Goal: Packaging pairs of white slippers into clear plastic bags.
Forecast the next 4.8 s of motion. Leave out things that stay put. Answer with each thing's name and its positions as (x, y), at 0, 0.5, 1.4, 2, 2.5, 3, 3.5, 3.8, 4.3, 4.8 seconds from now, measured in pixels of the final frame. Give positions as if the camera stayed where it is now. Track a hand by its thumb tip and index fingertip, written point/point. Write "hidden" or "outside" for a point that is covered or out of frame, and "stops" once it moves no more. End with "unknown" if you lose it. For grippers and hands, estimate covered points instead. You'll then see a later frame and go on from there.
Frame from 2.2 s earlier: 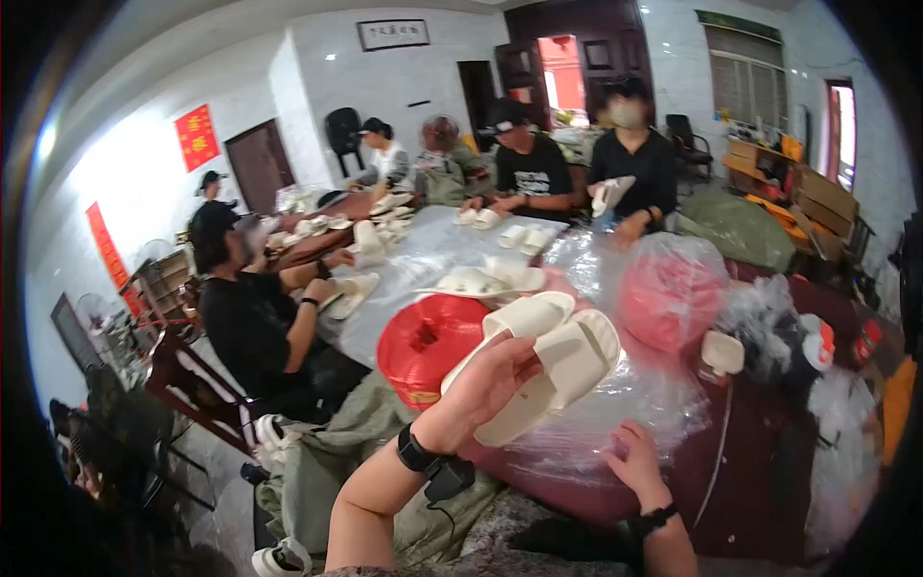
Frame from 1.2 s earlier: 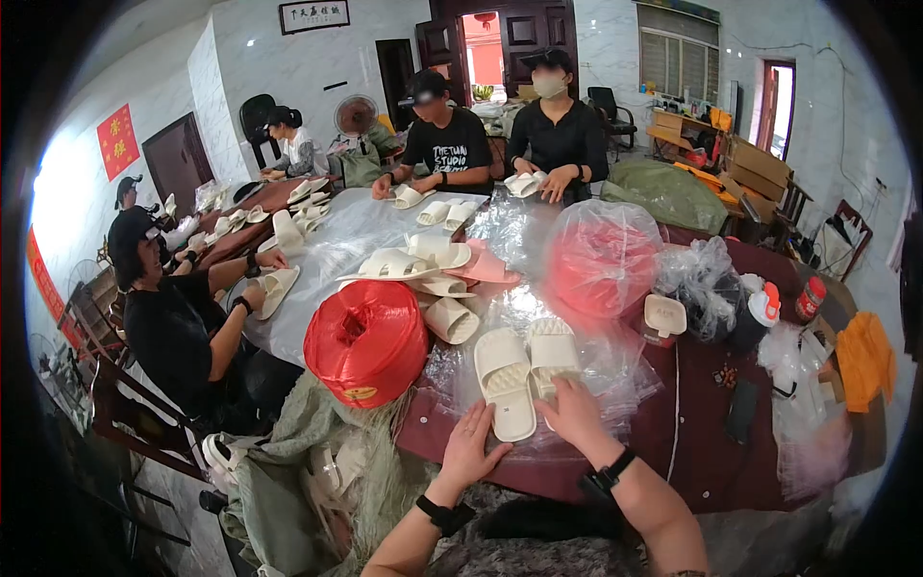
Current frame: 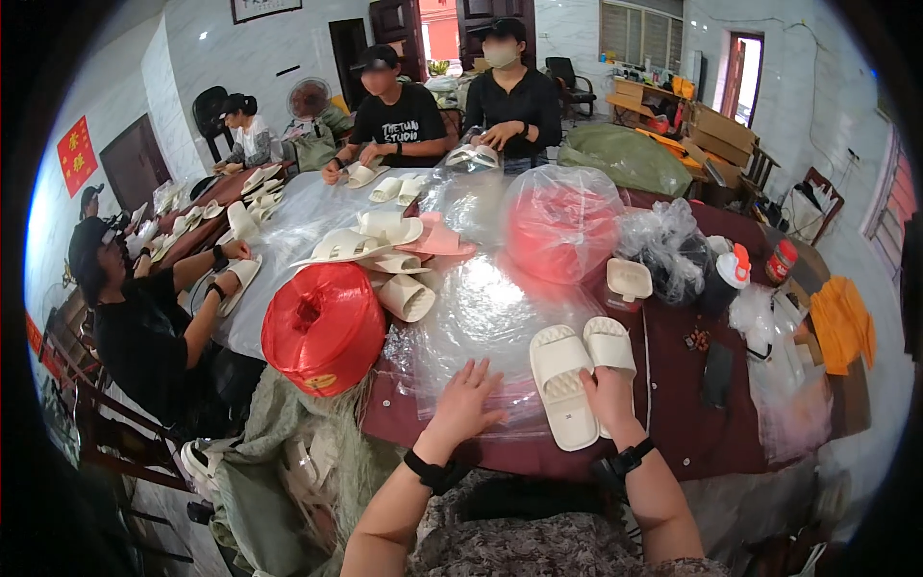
pair of white slippers: (583, 378) (632, 387) (538, 423) (508, 434) (500, 426) (547, 398) (553, 412) (554, 414) (555, 416) (532, 421)
clear plastic bag: (490, 353) (490, 353) (504, 339) (500, 339) (498, 337) (488, 347) (493, 349) stops
left hand: (502, 414)/(498, 374) (494, 390)/(494, 372) (473, 355)/(477, 360) (496, 397)/(494, 370) (491, 406)/(506, 387) (483, 393)/(486, 376) (480, 390)/(481, 380) (478, 388)/(477, 377) (480, 379)/(479, 374) (475, 360)/(474, 358)
right hand: (584, 373)/(595, 383) (649, 383)/(642, 388) (547, 427)/(558, 430) (527, 427)/(535, 429) (525, 409)/(535, 416) (561, 387)/(572, 398) (564, 411)/(569, 406) (561, 415)/(566, 413) (562, 419)/(568, 417) (538, 424)/(547, 422)

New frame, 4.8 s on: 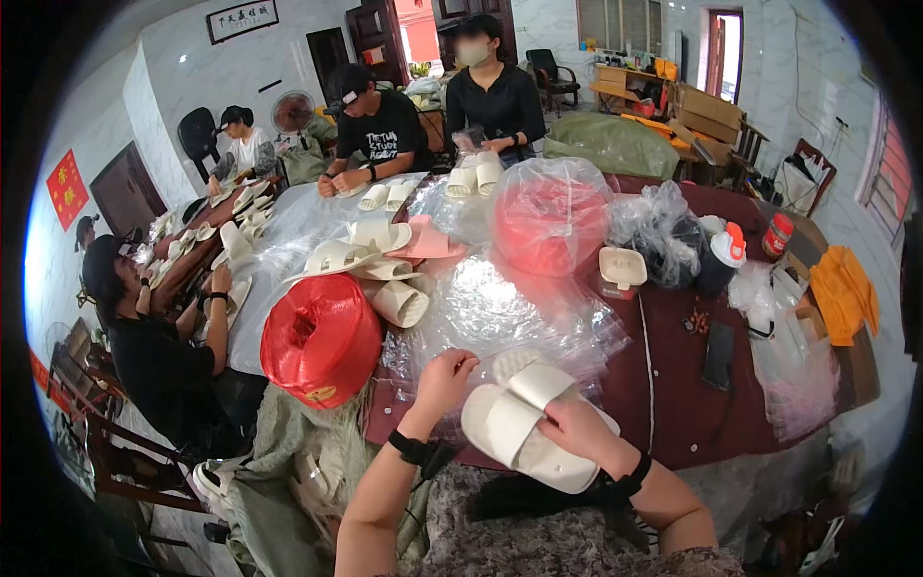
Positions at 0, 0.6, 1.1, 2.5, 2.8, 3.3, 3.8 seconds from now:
pair of white slippers: (534, 418) (543, 399) (506, 420) (517, 359) (532, 392) (505, 355) (503, 365)
left hand: (473, 361)/(471, 360) (480, 374)/(485, 360) (483, 396)/(496, 378) (474, 358)/(476, 350) (496, 394)/(501, 385) (539, 419)/(548, 413) (447, 394)/(431, 370)
right hand: (540, 422)/(549, 418) (541, 397)/(553, 401) (528, 413)/(536, 408) (504, 349)/(516, 355) (523, 385)/(534, 388) (507, 362)/(516, 366) (502, 358)/(515, 365)

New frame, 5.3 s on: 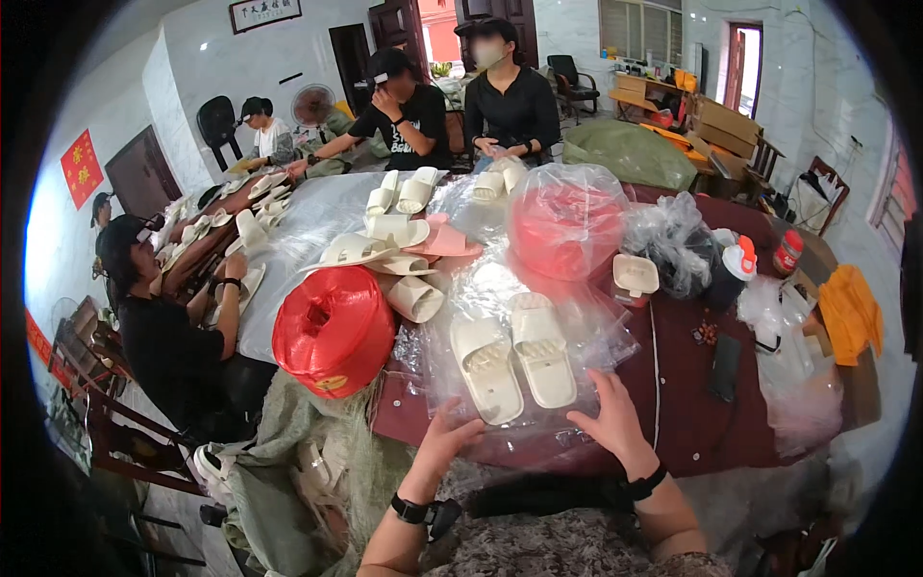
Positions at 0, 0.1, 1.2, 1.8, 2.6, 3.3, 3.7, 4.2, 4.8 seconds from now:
pair of white slippers: (515, 358) (515, 358) (514, 364) (511, 353) (512, 359) (520, 380) stops
left hand: (476, 422)/(458, 398) (479, 424)/(460, 399) (516, 440)/(468, 412) (505, 422)/(454, 391) (425, 434)/(414, 414) (446, 446)/(447, 443) (444, 431)/(431, 416) (504, 437)/(497, 404) (505, 437)/(499, 403)
right hand: (576, 412)/(594, 371) (572, 411)/(589, 370) (559, 407)/(575, 384) (561, 416)/(573, 391) (607, 411)/(614, 389) (601, 420)/(599, 424) (592, 404)/(600, 415) (589, 400)/(598, 390) (547, 421)/(545, 395)

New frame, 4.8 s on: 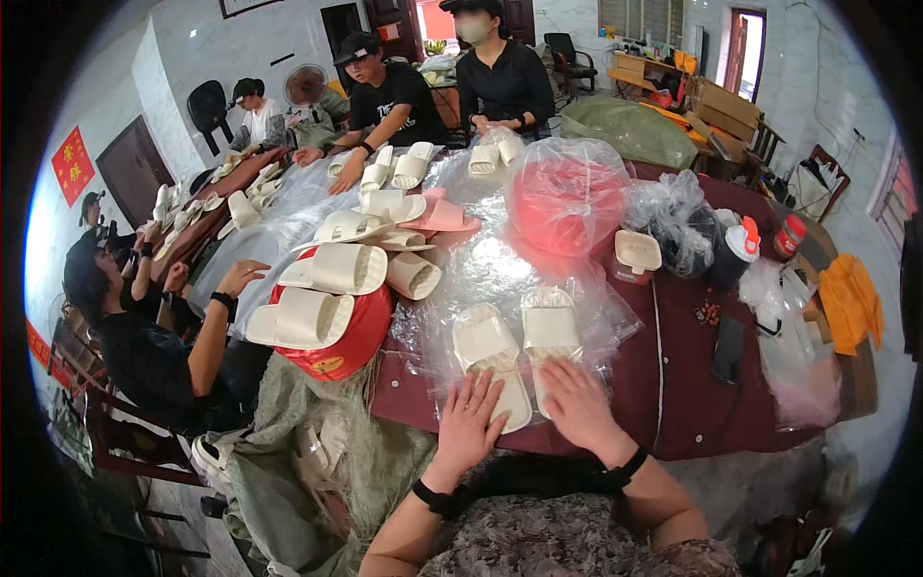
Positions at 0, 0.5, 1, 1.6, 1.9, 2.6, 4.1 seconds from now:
pair of white slippers: (521, 358) (521, 358) (522, 359) (518, 368) (522, 367) (517, 382) (316, 451)
clear plastic bag: (521, 356) (521, 356) (517, 357) (518, 366) (522, 367) (517, 382) (316, 451)
left hand: (507, 417)/(501, 382) (505, 415)/(499, 380) (470, 408)/(424, 386) (502, 418)/(492, 401) (500, 419)/(489, 397) (456, 435)/(457, 408) (371, 428)/(363, 423)
right hand: (549, 400)/(548, 373) (555, 405)/(560, 375) (541, 407)/(548, 377) (561, 403)/(575, 371) (563, 411)/(589, 369) (549, 424)/(547, 396) unknown

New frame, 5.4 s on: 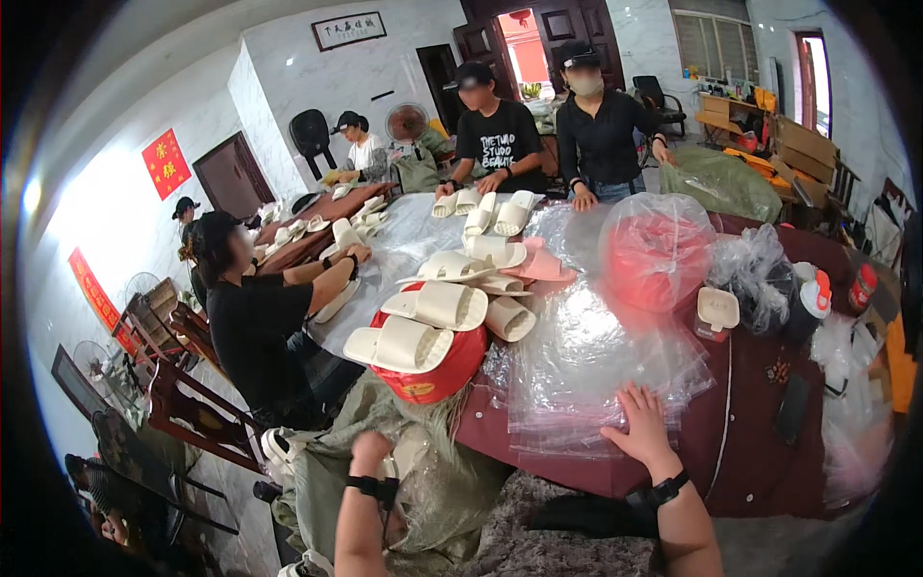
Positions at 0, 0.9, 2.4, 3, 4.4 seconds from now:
pair of white slippers: (417, 326) (436, 325) (610, 380) (626, 392) (695, 458)
left hand: (399, 440)/(394, 440) (434, 306)/(441, 311) (573, 429)/(562, 396) (574, 431)/(560, 404) (575, 434)/(573, 426)

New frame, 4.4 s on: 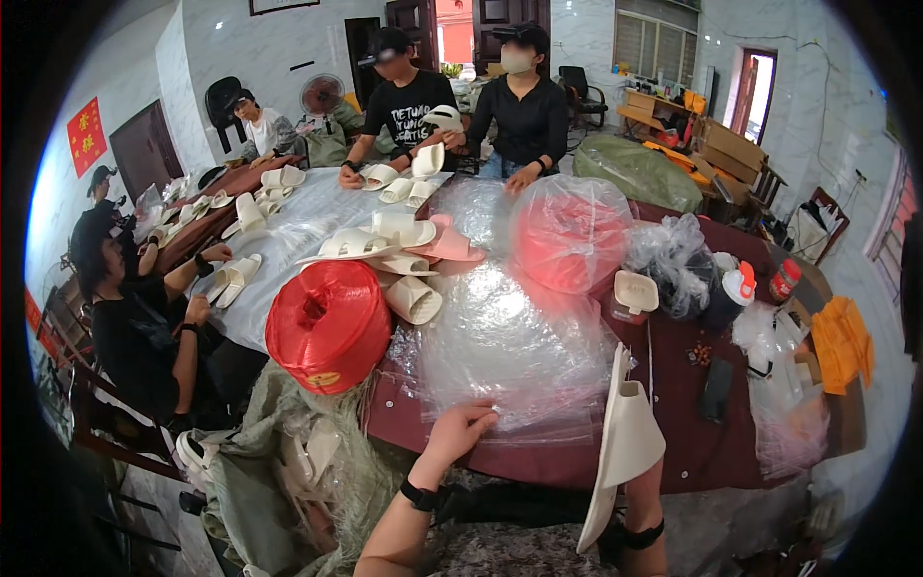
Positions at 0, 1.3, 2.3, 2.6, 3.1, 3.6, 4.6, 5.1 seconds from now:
pair of white slippers: (623, 440) (566, 470) (542, 455) (555, 445) (551, 445) (556, 441) (543, 412) (540, 432)
left hand: (495, 421)/(492, 412) (507, 407)/(502, 404) (516, 401)/(519, 392) (499, 409)/(502, 393) (487, 395)/(463, 369) (471, 406)/(462, 379) (506, 405)/(513, 374) (507, 399)/(511, 372)
right hand: (631, 432)/(628, 417) (578, 481)/(575, 458) (541, 469)/(554, 462) (551, 446)/(560, 444) (554, 440)/(558, 430) (559, 437)/(562, 426) (532, 419)/(548, 423) (523, 435)/(540, 437)

